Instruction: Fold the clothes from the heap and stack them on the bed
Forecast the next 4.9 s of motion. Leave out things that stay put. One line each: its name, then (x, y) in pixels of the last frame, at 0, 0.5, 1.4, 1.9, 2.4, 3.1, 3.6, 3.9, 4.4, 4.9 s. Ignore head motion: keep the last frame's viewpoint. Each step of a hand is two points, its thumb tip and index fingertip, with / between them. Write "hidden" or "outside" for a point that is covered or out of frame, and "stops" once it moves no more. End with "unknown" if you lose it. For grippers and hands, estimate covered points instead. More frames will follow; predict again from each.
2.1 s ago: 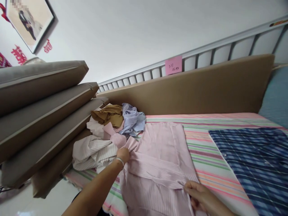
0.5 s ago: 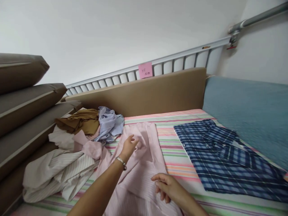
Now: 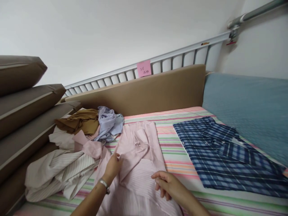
pink striped shirt: (135, 171) (136, 170) (138, 169) (136, 170) (133, 165) (134, 177) (134, 177) (133, 177) (134, 180) (133, 180)
left hand: (122, 158)/(120, 155) (134, 151)/(137, 147) (134, 152)/(137, 152) (133, 156)/(131, 154) (144, 172)/(150, 166) (134, 168)/(134, 170) (124, 163)/(129, 163) (119, 159)/(128, 160) (127, 164)/(133, 166) (118, 164)/(116, 161)
right hand: (156, 180)/(152, 178) (156, 182)/(151, 181) (155, 172)/(151, 166) (150, 176)/(148, 172) (148, 172)/(147, 160) (148, 171)/(142, 170) (146, 168)/(143, 169) (145, 169)/(143, 167) (137, 177)/(138, 170) (139, 172)/(141, 180)

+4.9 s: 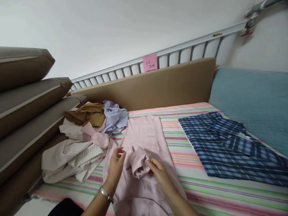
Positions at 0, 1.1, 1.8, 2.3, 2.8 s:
pink striped shirt: (141, 167) (142, 168) (141, 168) (140, 164) (141, 160)
left hand: (126, 153)/(124, 150) (136, 157)/(137, 165) (127, 152)/(130, 146) (121, 121)/(120, 114) (127, 114)/(128, 114)
right hand: (147, 160)/(148, 167) (148, 164)/(145, 158) (150, 166)/(145, 158) (151, 180)/(153, 173) (158, 173)/(155, 176)

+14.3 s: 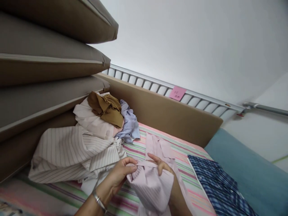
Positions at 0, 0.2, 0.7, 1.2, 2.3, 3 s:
pink striped shirt: (155, 183) (155, 182) (153, 185) (158, 182) (158, 183) (166, 191)
left hand: (139, 167)/(136, 164) (140, 172)/(138, 163) (137, 164)/(137, 159) (140, 168)/(138, 160) (136, 160)/(135, 159) outside
right hand: (156, 169)/(158, 174) (159, 162)/(158, 168) (158, 159)/(159, 155) (139, 171)/(141, 166) (144, 191)/(145, 194) (193, 133)/(195, 130)

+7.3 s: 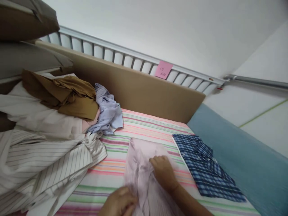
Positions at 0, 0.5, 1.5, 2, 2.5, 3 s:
pink striped shirt: (148, 181) (150, 206) (147, 183) (158, 185) outside outside
left hand: (136, 208)/(140, 213) (126, 190)/(126, 185) (136, 133)/(131, 135) (141, 131)/(137, 129) outside unknown
right hand: (154, 164)/(150, 164) (147, 179)/(143, 177) (156, 139)/(157, 139) (172, 141)/(172, 143) outside (194, 206)/(187, 200)

